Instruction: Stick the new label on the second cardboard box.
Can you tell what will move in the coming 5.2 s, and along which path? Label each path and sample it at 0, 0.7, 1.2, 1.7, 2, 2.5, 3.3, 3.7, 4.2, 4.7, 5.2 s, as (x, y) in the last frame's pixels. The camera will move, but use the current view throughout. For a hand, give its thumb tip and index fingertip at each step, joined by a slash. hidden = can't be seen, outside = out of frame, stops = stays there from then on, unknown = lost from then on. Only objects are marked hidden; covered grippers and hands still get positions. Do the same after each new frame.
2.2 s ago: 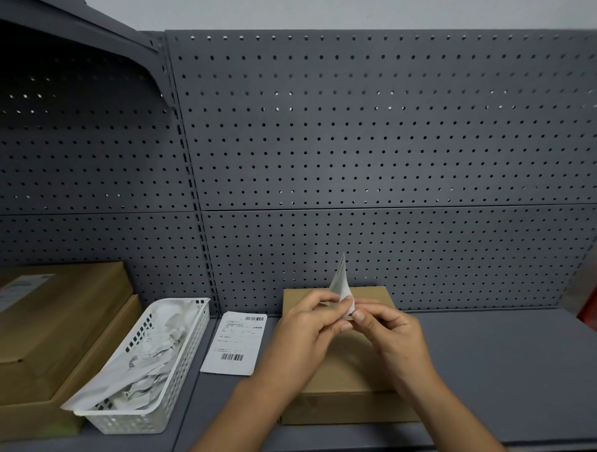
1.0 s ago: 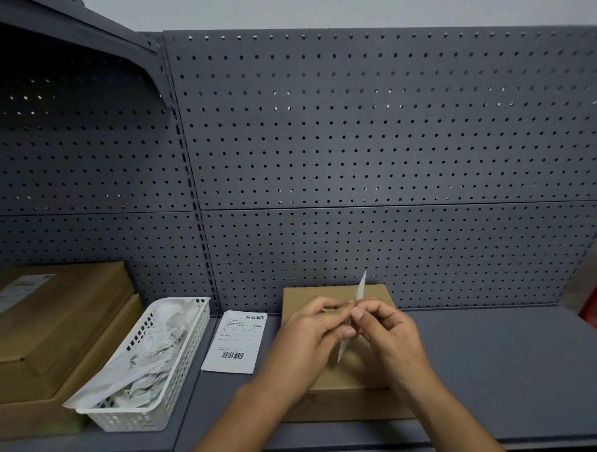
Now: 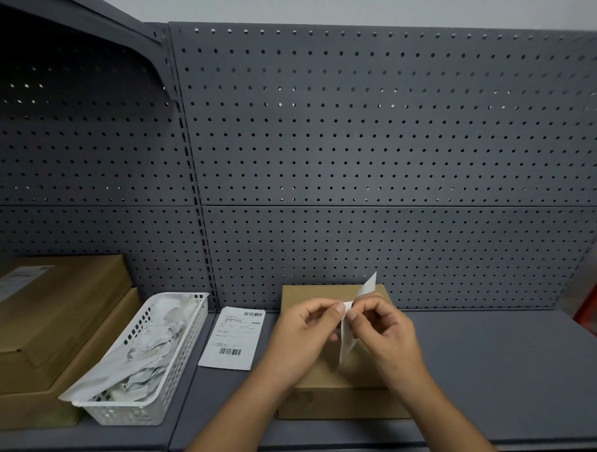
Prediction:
new white shipping label: (353, 315) (345, 309) (345, 303) (332, 294) (326, 298) (317, 310) (198, 292) (66, 325) outside outside (13, 338)
glossy label backing paper: (357, 313) (351, 308) (354, 300) (360, 293) (351, 300) (374, 312) (369, 287) (232, 289) (141, 350) (147, 352) (141, 349)
left hand: (338, 306)/(348, 306) (329, 297)/(338, 304) (332, 300)/(336, 302) (304, 292)/(314, 299) (306, 290)/(327, 294) (304, 313)/(312, 306) (186, 305)/(201, 303) (55, 354)/(75, 356) outside outside (2, 370)/(7, 399)
right hand: (349, 314)/(350, 320) (346, 305)/(347, 309) (344, 308)/(346, 312) (369, 309)/(374, 314) (364, 303)/(369, 308) (390, 301)/(381, 295) (391, 284)/(385, 281) (229, 299)/(222, 282) (132, 371)/(143, 363) (129, 381)/(145, 382) (152, 328)/(132, 337)

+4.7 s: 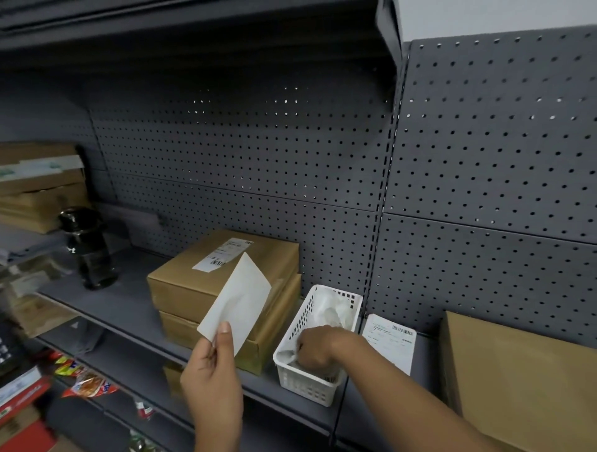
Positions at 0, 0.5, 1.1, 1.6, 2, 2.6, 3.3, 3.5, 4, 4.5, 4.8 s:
new white shipping label: (236, 302) (276, 297) (476, 315) outside (596, 360) (571, 358) (564, 370) (557, 375) (553, 381) stops
left hand: (227, 321)/(235, 325) (268, 320)/(273, 344) (476, 371)/(500, 335) (557, 359)/(547, 332) (556, 370)/(553, 346) (545, 372)/(540, 342) (542, 389)/(534, 353) (536, 395)/(527, 354) (531, 405)/(523, 362) (530, 405)/(522, 361) (545, 418)/(521, 359)
right hand: (307, 357)/(313, 361) (345, 319)/(328, 321) (510, 326)/(493, 328) outside outside outside (589, 400)/(589, 356) (581, 414)/(580, 360) (573, 420)/(572, 364) (573, 432)/(574, 359) (572, 423)/(572, 361)

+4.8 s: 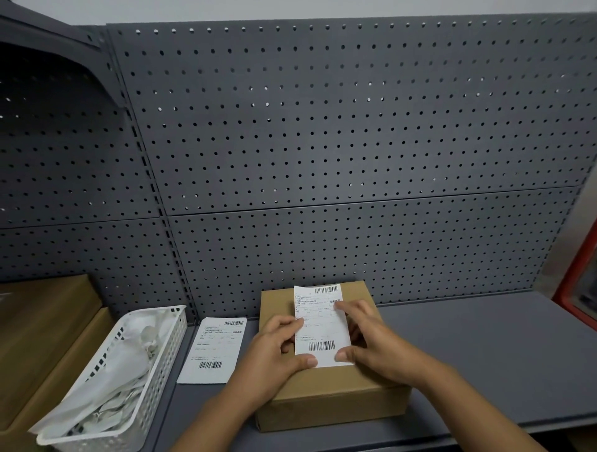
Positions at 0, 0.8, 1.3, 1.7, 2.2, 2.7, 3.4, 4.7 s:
left hand: (316, 359)/(303, 314) (313, 342)/(302, 313) (302, 329)/(298, 311) (315, 322)/(302, 297) (300, 318)/(298, 300) (304, 307)/(294, 300) (304, 287)/(289, 295) (309, 313)/(311, 297)
right hand: (335, 352)/(335, 301) (321, 339)/(338, 283) (337, 325)/(345, 276) (320, 318)/(341, 284) (341, 316)/(342, 282) (322, 305)/(339, 285) (331, 287)/(340, 295) (333, 310)/(322, 303)

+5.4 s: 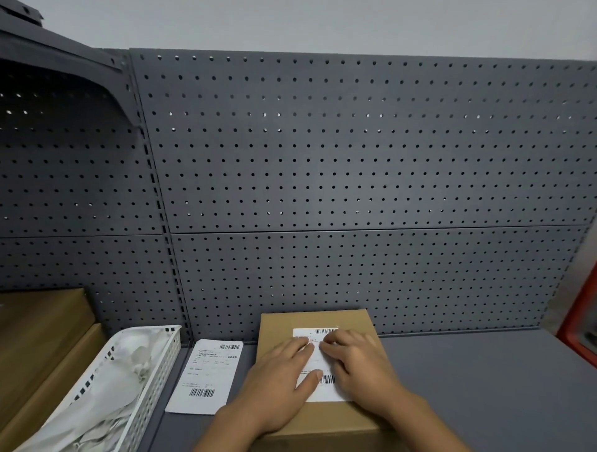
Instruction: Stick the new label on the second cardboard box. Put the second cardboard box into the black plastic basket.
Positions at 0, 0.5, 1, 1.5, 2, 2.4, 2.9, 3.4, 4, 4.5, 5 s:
new white shipping label: (319, 363) (319, 363) (319, 363) (319, 363) (319, 363) (319, 363) (319, 363) (321, 365) (320, 362) (342, 369) outside
plain brown cardboard box: (322, 379) (322, 379) (322, 379) (322, 379) (322, 379) (322, 379) (322, 379) (327, 383) (323, 380) (344, 387) outside
left hand: (319, 368)/(313, 338) (318, 372)/(317, 339) (321, 378)/(322, 350) (311, 389)/(322, 372) (311, 397)/(319, 389) (311, 393)/(318, 385) (288, 377)/(292, 353) (284, 378)/(270, 353) (279, 379)/(277, 355) (291, 373)/(287, 336) (389, 423)/(387, 375)
right hand: (332, 355)/(320, 353) (340, 370)/(324, 358) (334, 374)/(317, 366) (338, 382)/(322, 378) (334, 391)/(327, 399) (337, 388)/(324, 392) (350, 365)/(339, 354) (352, 374)/(364, 357) (363, 366)/(362, 355) (390, 389)/(392, 375) outside

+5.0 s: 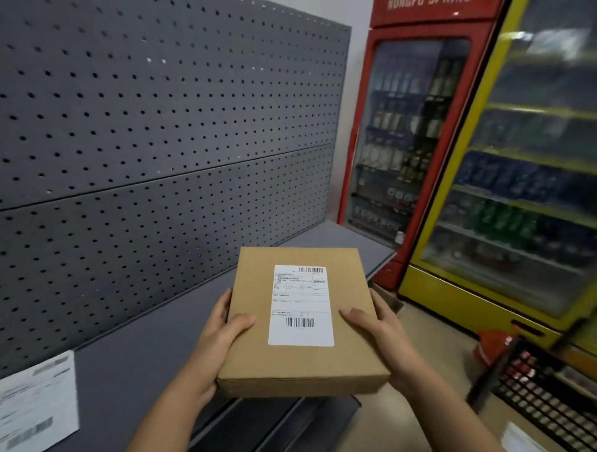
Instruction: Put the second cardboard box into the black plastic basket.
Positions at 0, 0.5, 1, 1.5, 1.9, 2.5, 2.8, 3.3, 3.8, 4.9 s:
new white shipping label: (301, 304) (446, 325) (588, 387) outside (566, 441) (550, 448) (548, 448) (559, 445) (559, 445) hidden
plain brown cardboard box: (302, 319) (445, 336) (587, 395) outside (564, 444) (549, 450) (549, 451) outside outside hidden
left hand: (255, 315)/(244, 285) (396, 321)/(382, 290) (529, 371)/(513, 338) (567, 403)/(542, 375) (536, 417)/(517, 394) (521, 422)/(503, 400) (522, 423)/(504, 409) (567, 410)/(554, 392) (550, 318)/(537, 296) (277, 367)/(225, 339)
right hand: (343, 311)/(351, 289) (498, 351)/(501, 329) outside outside outside outside outside outside outside (333, 318)/(321, 277)

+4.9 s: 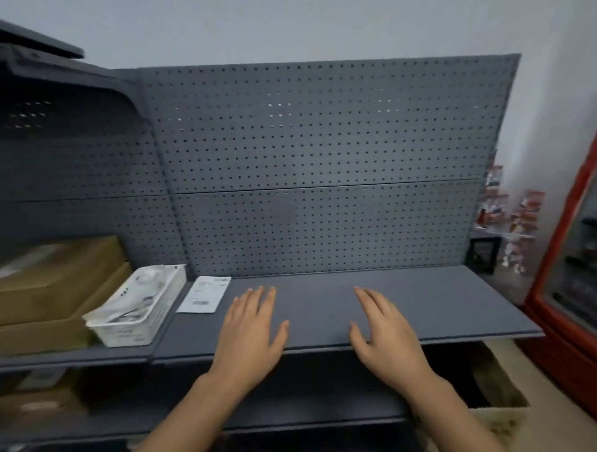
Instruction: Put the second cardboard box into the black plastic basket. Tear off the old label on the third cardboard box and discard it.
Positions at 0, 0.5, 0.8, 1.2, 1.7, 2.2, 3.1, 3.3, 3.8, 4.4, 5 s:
cardboard box with torn label: (51, 277) (51, 277) (51, 277) (51, 277) (40, 283) (43, 281) (107, 261) (147, 259) (244, 263) (267, 289) (270, 291)
left hand: (285, 320)/(270, 291) (119, 321)/(112, 302) (34, 298)/(30, 283) outside outside outside (44, 254)/(56, 260) (88, 250)/(97, 254) (197, 257)/(204, 256) (226, 281)/(230, 282) (234, 285)/(235, 284)
right hand: (352, 320)/(360, 285) (210, 308)/(218, 278) (138, 293)/(148, 269) (60, 268)/(83, 251) (41, 268)/(80, 248) (49, 265)/(72, 260) (123, 249)/(129, 243) (167, 250)/(165, 244) (269, 257)/(267, 248) (296, 272)/(298, 272) (297, 273)/(302, 277)

